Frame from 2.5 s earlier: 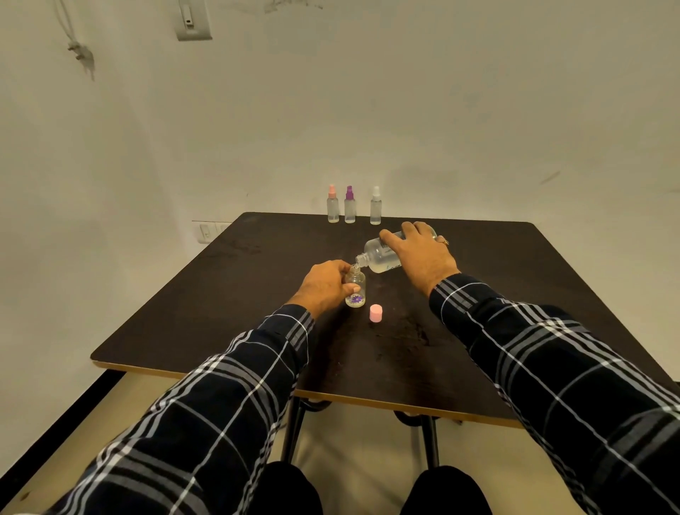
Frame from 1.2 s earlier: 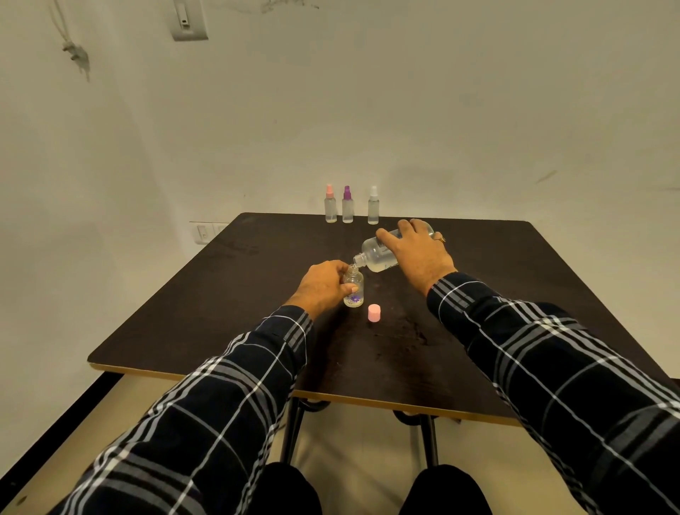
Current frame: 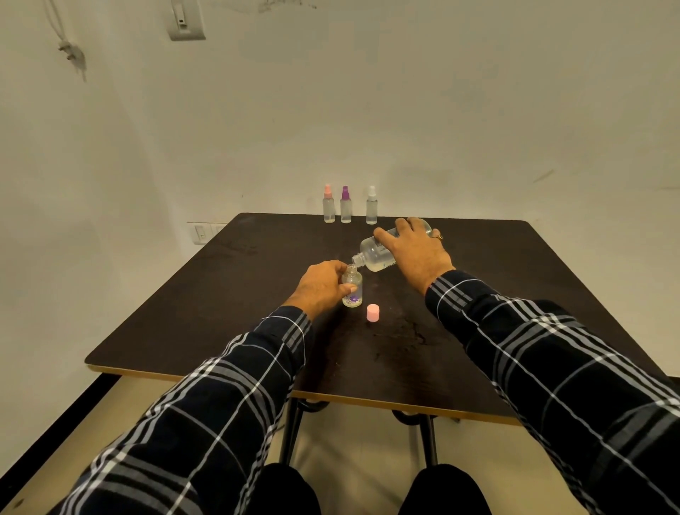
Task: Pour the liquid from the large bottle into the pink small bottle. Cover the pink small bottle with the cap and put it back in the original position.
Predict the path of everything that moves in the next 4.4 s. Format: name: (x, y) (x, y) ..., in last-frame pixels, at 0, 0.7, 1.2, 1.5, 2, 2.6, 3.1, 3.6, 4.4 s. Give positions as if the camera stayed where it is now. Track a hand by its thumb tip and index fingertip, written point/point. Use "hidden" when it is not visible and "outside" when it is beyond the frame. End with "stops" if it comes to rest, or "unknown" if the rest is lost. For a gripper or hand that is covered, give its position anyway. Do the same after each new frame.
large clear bottle with blue label: (390, 247) (390, 248) (390, 259) (388, 260) (394, 266) (397, 258) stops
pink cap: (373, 312) (373, 312) (373, 312) (373, 312) (373, 312) (372, 274) (352, 266) stops
right hand: (403, 269)/(382, 233) (402, 270)/(381, 233) (400, 272)/(388, 242) (388, 280)/(397, 243) (390, 286)/(419, 272) (374, 274)/(374, 264) (358, 267)/(349, 254) (346, 253)/(361, 260) (348, 259)/(365, 263)

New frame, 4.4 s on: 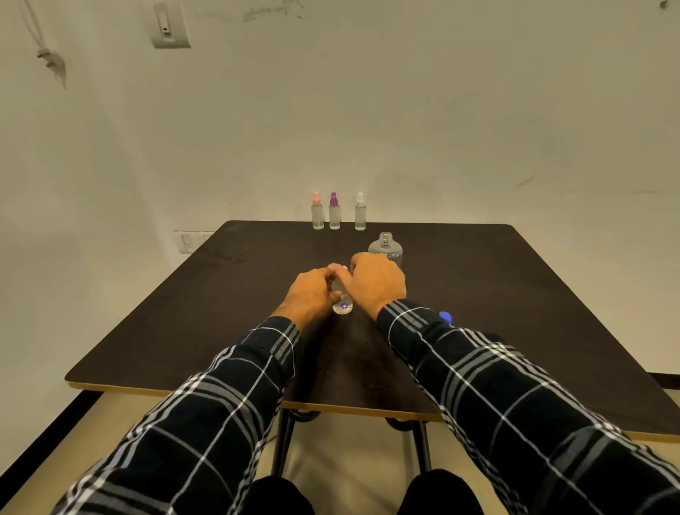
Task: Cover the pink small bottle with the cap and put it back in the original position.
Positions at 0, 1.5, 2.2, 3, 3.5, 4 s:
large clear bottle with blue label: (386, 263) (386, 263) (389, 264) (401, 250) stops
small clear bottle with purple label: (342, 295) (342, 296) (344, 294) (365, 232) (377, 224) (379, 218)
pink cap: (343, 270) (341, 275) (343, 274) (366, 215) (378, 210) (379, 203)
left hand: (342, 294)/(336, 281) (343, 294)/(336, 281) (345, 293)/(336, 275) (367, 231)/(359, 221) (380, 223)/(373, 213) (381, 215)/(374, 207)
right hand: (338, 266)/(355, 270) (354, 274)/(362, 270) (371, 282)/(398, 263) (385, 268)/(413, 254) stops

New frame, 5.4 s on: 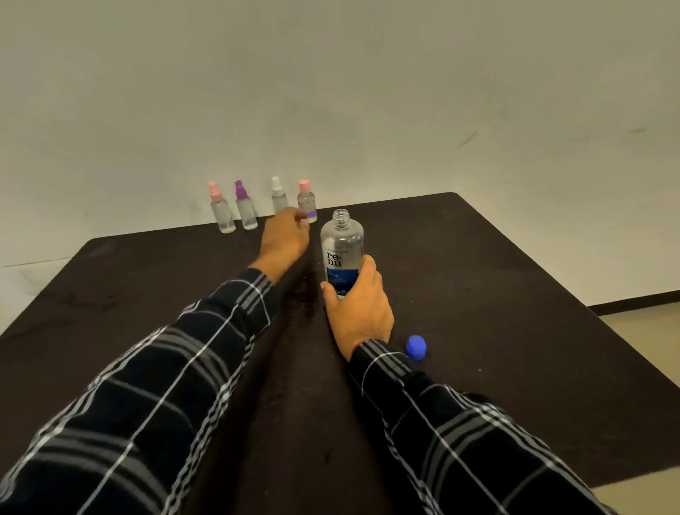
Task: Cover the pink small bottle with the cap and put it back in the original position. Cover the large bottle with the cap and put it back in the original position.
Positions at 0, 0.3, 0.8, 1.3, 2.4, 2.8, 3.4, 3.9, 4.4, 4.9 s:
large clear bottle with blue label: (342, 255) (333, 266) (306, 314) (306, 324) (308, 329) (307, 330) (308, 325) (306, 324) (307, 331) (312, 326)
blue cap: (415, 347) (415, 347) (396, 319) (372, 285) (296, 269) (296, 270) (297, 263) (295, 272) (295, 271) (299, 263)
left hand: (304, 220)/(304, 214) (343, 272)/(330, 239) (321, 313)/(290, 274) (321, 325)/(287, 284) (323, 330)/(291, 287) (322, 327)/(292, 284) (317, 325)/(291, 283) (316, 325)/(289, 282) (316, 325)/(289, 282) (321, 347)/(302, 295)
right hand: (325, 282)/(367, 253) (318, 301)/(345, 272) (389, 332)/(412, 308) (367, 289)/(372, 279) (294, 280)/(292, 257) (276, 295)/(302, 244) (287, 309)/(313, 244) (289, 310)/(306, 260) (288, 309)/(305, 261) (290, 326)/(307, 288)

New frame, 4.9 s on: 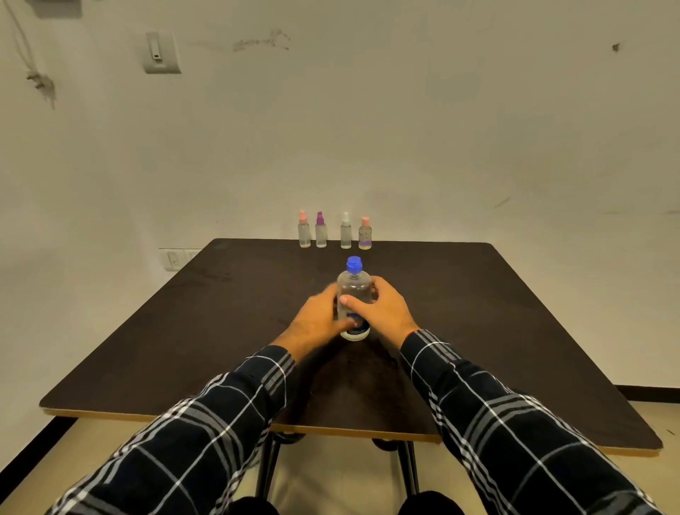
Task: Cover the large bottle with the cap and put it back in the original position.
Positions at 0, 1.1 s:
large clear bottle with blue label: (355, 304) (404, 226)
blue cap: (354, 263) (407, 202)
left hand: (358, 320)/(351, 287) (308, 238)/(295, 231)
right hand: (342, 297)/(356, 281) (396, 222)/(410, 215)

